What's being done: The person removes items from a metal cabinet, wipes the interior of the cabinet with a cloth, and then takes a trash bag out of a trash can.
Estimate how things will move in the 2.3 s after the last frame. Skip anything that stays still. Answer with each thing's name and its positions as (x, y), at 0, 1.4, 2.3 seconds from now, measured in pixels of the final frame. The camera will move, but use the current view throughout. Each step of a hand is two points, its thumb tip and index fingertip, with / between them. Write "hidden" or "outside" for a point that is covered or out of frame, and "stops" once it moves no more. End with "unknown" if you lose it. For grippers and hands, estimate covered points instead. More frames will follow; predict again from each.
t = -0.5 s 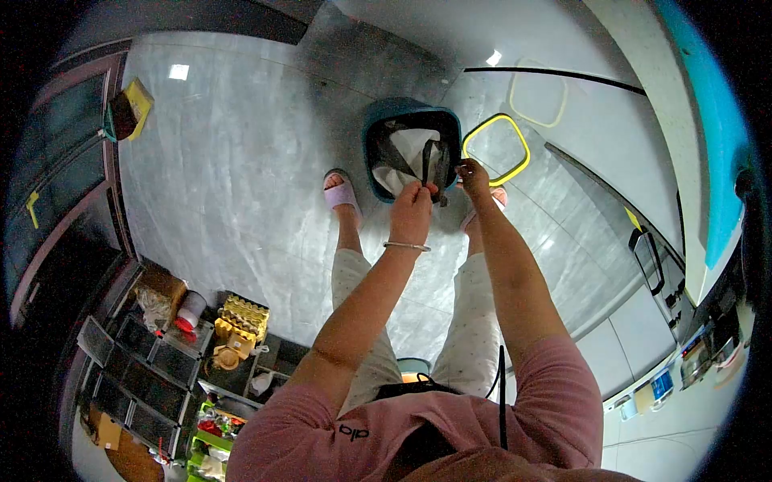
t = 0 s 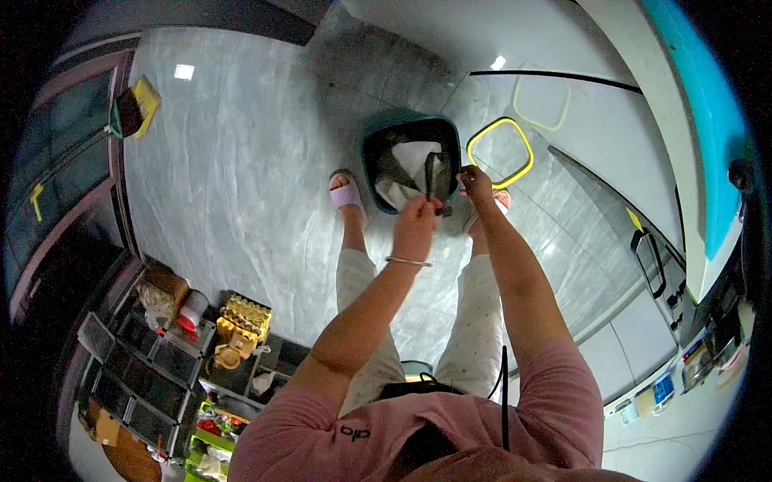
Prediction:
black trash bag with white waste: (409, 171) (404, 278) (206, 419)
dark teal trash can: (409, 157) (452, 173) (298, 437)
left hand: (428, 201)/(434, 206) (345, 378)/(357, 377) (186, 437)/(186, 430)
right hand: (459, 172)/(459, 168) (474, 193)/(479, 179) (557, 279)/(557, 264)

